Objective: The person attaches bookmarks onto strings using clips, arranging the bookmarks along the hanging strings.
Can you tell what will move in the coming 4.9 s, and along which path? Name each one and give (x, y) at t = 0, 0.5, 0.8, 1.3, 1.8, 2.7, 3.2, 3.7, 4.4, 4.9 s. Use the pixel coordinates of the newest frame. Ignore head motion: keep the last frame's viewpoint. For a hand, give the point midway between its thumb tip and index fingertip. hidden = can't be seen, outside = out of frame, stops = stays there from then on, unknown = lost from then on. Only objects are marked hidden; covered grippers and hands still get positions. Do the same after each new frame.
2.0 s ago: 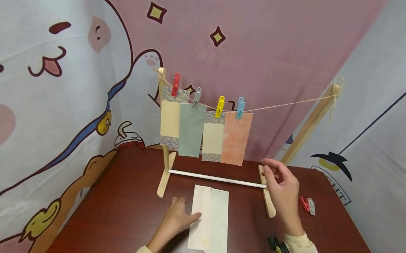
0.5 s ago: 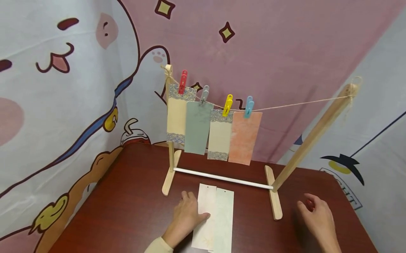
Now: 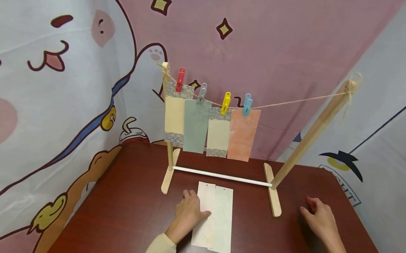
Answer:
cream paper bookmark: (204, 215) (205, 214) (204, 212) (198, 209) (203, 203) (220, 195) (230, 191) (239, 184) (250, 175) (255, 167)
red plastic clip: (310, 204) (309, 204) (307, 206) (302, 206) (300, 198) (287, 185) (288, 173) (290, 160) (285, 141) (288, 130)
left hand: (207, 207) (204, 206) (202, 203) (198, 201) (204, 199) (218, 193) (228, 188) (234, 183) (245, 175) (250, 166)
right hand: (312, 204) (315, 207) (312, 210) (309, 208) (305, 197) (291, 186) (291, 175) (294, 160) (292, 138) (295, 125)

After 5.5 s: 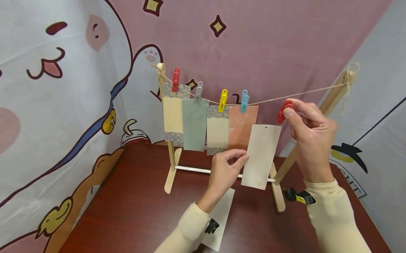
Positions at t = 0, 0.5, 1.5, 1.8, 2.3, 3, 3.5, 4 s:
cream paper bookmark: (261, 157) (262, 150) (264, 144) (266, 144) (265, 142) (266, 144) (267, 143) (266, 139)
red plastic clip: (284, 112) (282, 101) (276, 94) (277, 97) (276, 100) stops
left hand: (254, 156) (256, 150) (259, 143) (259, 142) (259, 140) (259, 141) (260, 141) (259, 146)
right hand: (293, 106) (292, 94) (284, 87) (286, 90) (283, 94) (283, 96) stops

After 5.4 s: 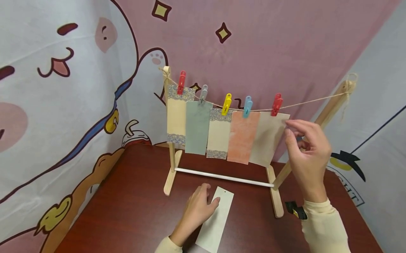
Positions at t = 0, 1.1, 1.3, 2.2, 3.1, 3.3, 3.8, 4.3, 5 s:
pale green paper bookmark: (216, 220) (216, 220) (216, 220) (216, 220) (216, 220) (219, 221) (224, 218) (224, 218) (218, 220)
left hand: (220, 194) (214, 207) (215, 210) (218, 215) (217, 219) (217, 220) (216, 219) (216, 218) (213, 219)
right hand: (293, 126) (303, 145) (304, 151) (309, 174) (317, 196) (318, 201) (321, 210) (328, 212) (328, 218)

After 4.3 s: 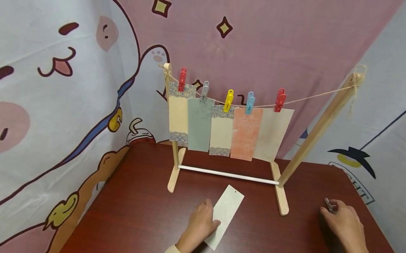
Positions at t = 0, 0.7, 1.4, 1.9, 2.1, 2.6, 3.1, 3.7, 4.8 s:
pale green paper bookmark: (225, 216) (220, 218) (223, 218) (230, 211) (234, 208) (241, 203) (253, 194) (265, 180) (284, 158)
gray plastic clip: (330, 206) (326, 208) (323, 213) (312, 203) (313, 197) (322, 189) (325, 177) (329, 160) (325, 123)
left hand: (219, 216) (216, 217) (220, 217) (226, 211) (228, 209) (234, 206) (246, 198) (258, 185) (275, 164)
right hand: (336, 211) (336, 217) (327, 211) (321, 197) (322, 193) (332, 186) (338, 173) (342, 154) (339, 118)

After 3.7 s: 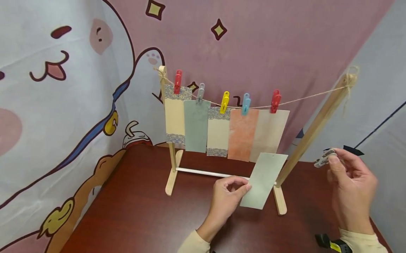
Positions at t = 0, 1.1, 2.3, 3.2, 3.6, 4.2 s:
pale green paper bookmark: (263, 181) (281, 158) (289, 148) (293, 142) (291, 139) hidden
gray plastic clip: (325, 159) (320, 123) (316, 102) (311, 90) (306, 93) hidden
left hand: (256, 185) (272, 165) (280, 153) (283, 148) (283, 145) unknown
right hand: (338, 153) (334, 118) (331, 93) (324, 81) (318, 85) unknown

